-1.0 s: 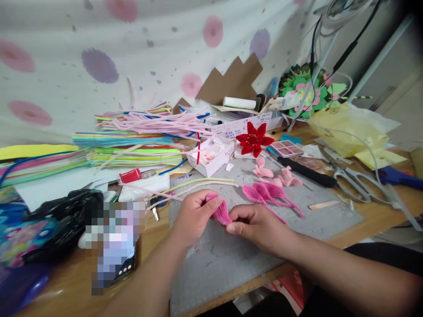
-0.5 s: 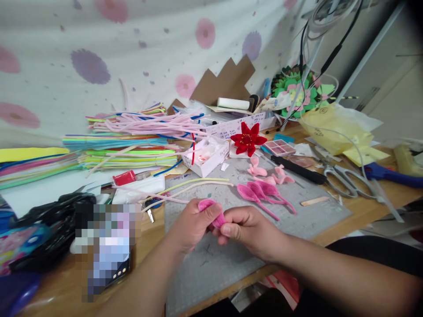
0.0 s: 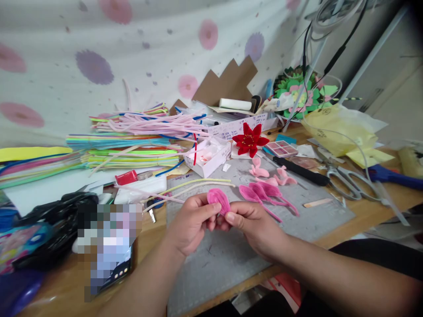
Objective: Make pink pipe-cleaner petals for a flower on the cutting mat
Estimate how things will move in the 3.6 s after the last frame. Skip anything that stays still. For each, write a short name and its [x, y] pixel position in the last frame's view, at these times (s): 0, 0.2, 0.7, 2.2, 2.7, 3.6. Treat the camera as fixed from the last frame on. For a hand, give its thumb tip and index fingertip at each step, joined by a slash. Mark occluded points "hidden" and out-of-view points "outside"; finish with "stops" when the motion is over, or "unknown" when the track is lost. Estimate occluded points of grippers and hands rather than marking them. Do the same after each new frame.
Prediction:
pink pipe-cleaner petal: [218, 202] [215, 205] [217, 202] [213, 201] [248, 198] [241, 190]
left hand: [223, 205]/[215, 217] [225, 210]/[222, 218] [217, 210]/[210, 217] [212, 192]/[213, 192] [217, 196]/[217, 201] [228, 216]/[232, 220]
right hand: [223, 215]/[218, 224] [224, 217]/[222, 229] [224, 220]/[219, 224] [217, 214]/[221, 224] [259, 208]/[263, 211] [259, 194]/[248, 185]

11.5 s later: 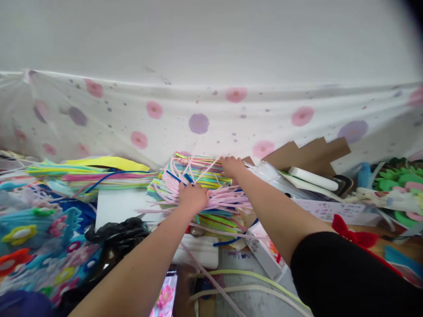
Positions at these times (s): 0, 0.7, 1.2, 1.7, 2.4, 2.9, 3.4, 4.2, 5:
multicolored pipe-cleaner bundle: [202, 165] [236, 147] [311, 241] [279, 290] [312, 315] outside outside outside outside
pale pink pipe-cleaner bunch: [202, 195] [211, 192] [258, 240] stops
small bunch of pink pipe cleaners: hidden hidden hidden hidden hidden [273, 268] [265, 255] [275, 259] [279, 264]
left hand: [210, 191]/[207, 193] [213, 183]/[212, 183] [257, 212]/[275, 211] [254, 252]/[245, 244] [270, 270]/[253, 248] [273, 271]/[257, 254] [265, 268]/[251, 247] [274, 270]/[261, 255] [281, 279]/[270, 261]
right hand: [221, 167]/[222, 161] [249, 155]/[245, 163] [296, 238]/[272, 241] outside outside outside outside outside outside

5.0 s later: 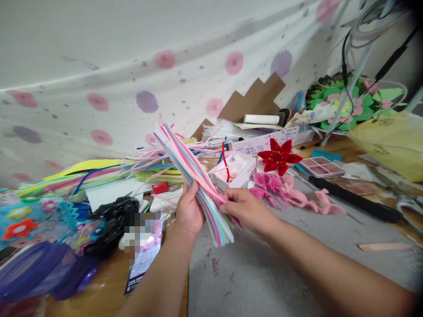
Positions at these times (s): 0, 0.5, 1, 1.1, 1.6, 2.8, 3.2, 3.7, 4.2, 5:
multicolored pipe-cleaner bundle: [195, 182] [188, 176] [194, 184] [199, 185] [197, 174] [173, 180] [215, 194] [216, 193] [203, 189] [153, 179]
small bunch of pink pipe cleaners: [200, 173] [199, 171] [199, 174] [200, 173] [198, 167] [267, 231] [332, 248] stops
single pink pipe cleaner: hidden hidden hidden hidden hidden hidden hidden [223, 184] [213, 181] [274, 223]
left hand: [200, 180]/[200, 176] [204, 182]/[186, 177] [200, 180]/[195, 178] [203, 182]/[204, 180] [218, 196]/[210, 180] [178, 189]/[178, 171] [224, 196]/[225, 181] [237, 207]/[238, 186] [231, 206]/[222, 183] [176, 179]/[173, 173]
right hand: [222, 209]/[226, 210] [218, 212]/[222, 212] [217, 205]/[225, 212] [217, 202]/[221, 208] [217, 200]/[223, 210] [332, 236]/[336, 245] [300, 212]/[284, 203] [282, 213]/[275, 217] [275, 225]/[281, 231] [342, 239]/[343, 239]

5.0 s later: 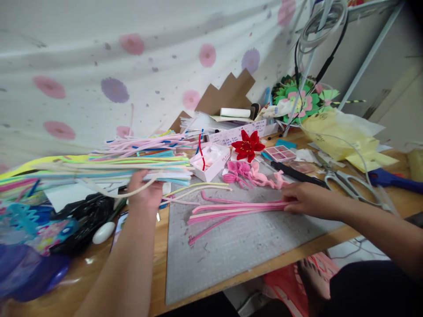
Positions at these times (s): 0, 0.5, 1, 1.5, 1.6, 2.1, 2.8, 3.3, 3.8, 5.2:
multicolored pipe-cleaner bundle: [126, 171] [187, 178] [187, 184] [179, 189] [181, 190] [181, 190] [185, 191] [183, 193] [187, 184] [192, 187]
left hand: [151, 170]/[147, 164] [215, 197]/[214, 180] [184, 174]/[195, 173] [178, 174]/[188, 174] [178, 173]/[190, 171] [178, 171]/[183, 168] [178, 169]/[189, 167] [168, 171]/[182, 168] [200, 177]/[195, 171] [175, 173]/[199, 169]
right hand: [286, 207]/[288, 207] [228, 215]/[224, 173] [221, 221]/[217, 182] [216, 213]/[217, 211] [215, 211]/[213, 212] [215, 210]/[223, 215] [212, 207]/[218, 212] [228, 208]/[230, 212] [233, 192]/[236, 197] [252, 202]/[242, 188]

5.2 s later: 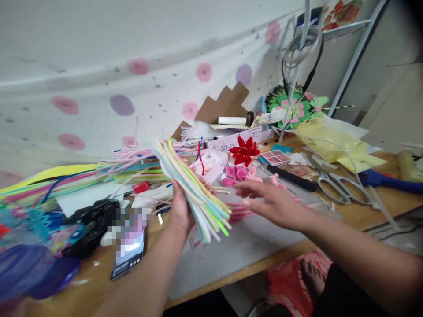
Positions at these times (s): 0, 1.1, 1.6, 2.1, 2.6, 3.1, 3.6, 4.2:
multicolored pipe-cleaner bundle: [192, 189] [190, 177] [171, 176] [186, 178] [206, 181] [198, 182] [201, 182] [175, 179]
single pink pipe cleaner: hidden [188, 165] [205, 191] [242, 202] hidden hidden hidden hidden
left hand: [177, 177]/[197, 173] [207, 188]/[194, 173] [182, 176]/[173, 171] unknown
right hand: [244, 201]/[237, 190] [220, 204]/[220, 205] [240, 206]/[242, 210] [280, 196]/[277, 198] [220, 213]/[224, 207] [218, 206]/[220, 207] [230, 204]/[227, 206] [240, 211]/[244, 216]

